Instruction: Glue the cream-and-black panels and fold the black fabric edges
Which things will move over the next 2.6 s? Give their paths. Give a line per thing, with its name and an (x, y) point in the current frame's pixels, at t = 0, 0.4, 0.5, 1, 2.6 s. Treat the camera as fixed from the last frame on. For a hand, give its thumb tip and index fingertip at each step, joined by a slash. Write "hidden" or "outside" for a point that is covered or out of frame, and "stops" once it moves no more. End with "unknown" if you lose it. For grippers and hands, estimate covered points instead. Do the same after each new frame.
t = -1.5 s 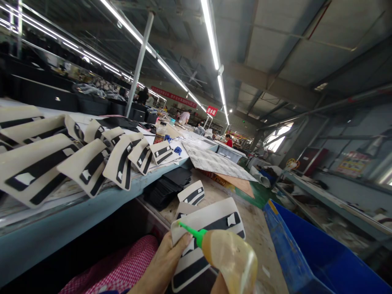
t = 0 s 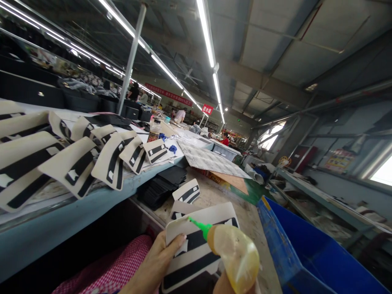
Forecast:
yellow glue bottle with green nozzle: (234, 253) (233, 250) (242, 239) (241, 249) (262, 246)
right hand: (233, 248)/(234, 239) (234, 247)/(230, 243) (239, 245)/(237, 245) (243, 247)/(240, 243) (251, 250)/(258, 245)

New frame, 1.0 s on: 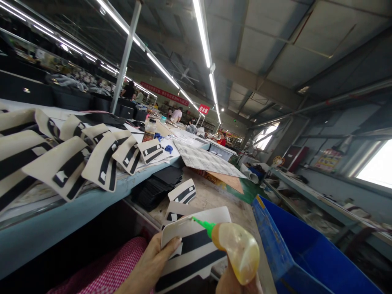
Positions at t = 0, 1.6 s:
yellow glue bottle with green nozzle: (236, 248) (257, 244)
right hand: (238, 246)/(235, 242) (246, 249)/(252, 244)

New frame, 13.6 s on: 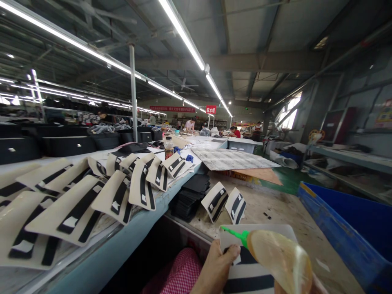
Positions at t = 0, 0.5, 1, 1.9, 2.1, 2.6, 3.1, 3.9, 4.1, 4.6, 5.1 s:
yellow glue bottle with green nozzle: hidden hidden hidden (279, 254) (279, 255) (280, 259) (286, 254) (296, 246) (293, 252) (299, 249) (291, 259)
cream panel with black stripes: (252, 261) (250, 259) (244, 248) (242, 239) (248, 241) (247, 243) (248, 244) (250, 249) (251, 251) (248, 250) (249, 253)
left hand: (242, 245)/(248, 246) (240, 243)/(244, 243) (230, 235)/(231, 236) (226, 232)/(226, 233) (230, 236)/(228, 233) (229, 239)/(226, 236) (232, 237)/(231, 239) (235, 238)/(232, 252) (234, 238)/(232, 250) (233, 239)/(232, 245) (233, 240)/(230, 251)

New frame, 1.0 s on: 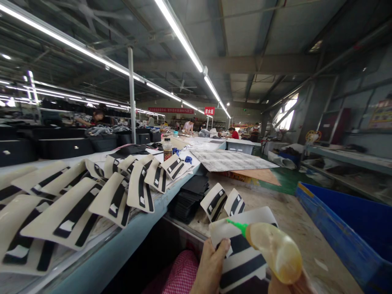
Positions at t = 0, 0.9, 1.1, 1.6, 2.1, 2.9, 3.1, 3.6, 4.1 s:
yellow glue bottle with green nozzle: hidden (277, 255) (277, 256) (278, 260) (284, 254) (294, 247) (291, 252) (297, 250) (289, 260)
cream panel with black stripes: (243, 249) (241, 241) (246, 243) (245, 244) (246, 246) (249, 250) (249, 252) (247, 251) (248, 254)
left hand: (229, 237)/(230, 238) (225, 234)/(224, 234) (229, 238)/(227, 235) (228, 240)/(224, 237) (230, 238)/(230, 241) (234, 239)/(231, 254) (232, 240)/(231, 252) (232, 240)/(231, 246) (231, 242)/(228, 253)

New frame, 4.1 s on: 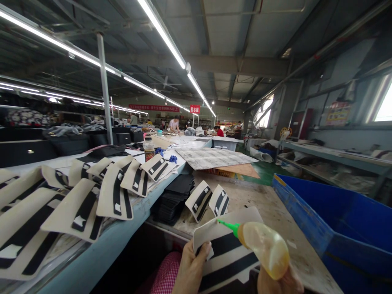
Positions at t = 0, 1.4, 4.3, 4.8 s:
yellow glue bottle with green nozzle: (265, 247) (277, 234) (307, 248) (271, 250)
left hand: (212, 240)/(210, 251) (208, 236)/(208, 245) (203, 238)/(203, 239) (207, 241)/(206, 242)
right hand: (273, 240)/(274, 235) (282, 235)/(281, 237) (294, 245)/(303, 261) (279, 252)/(268, 249)

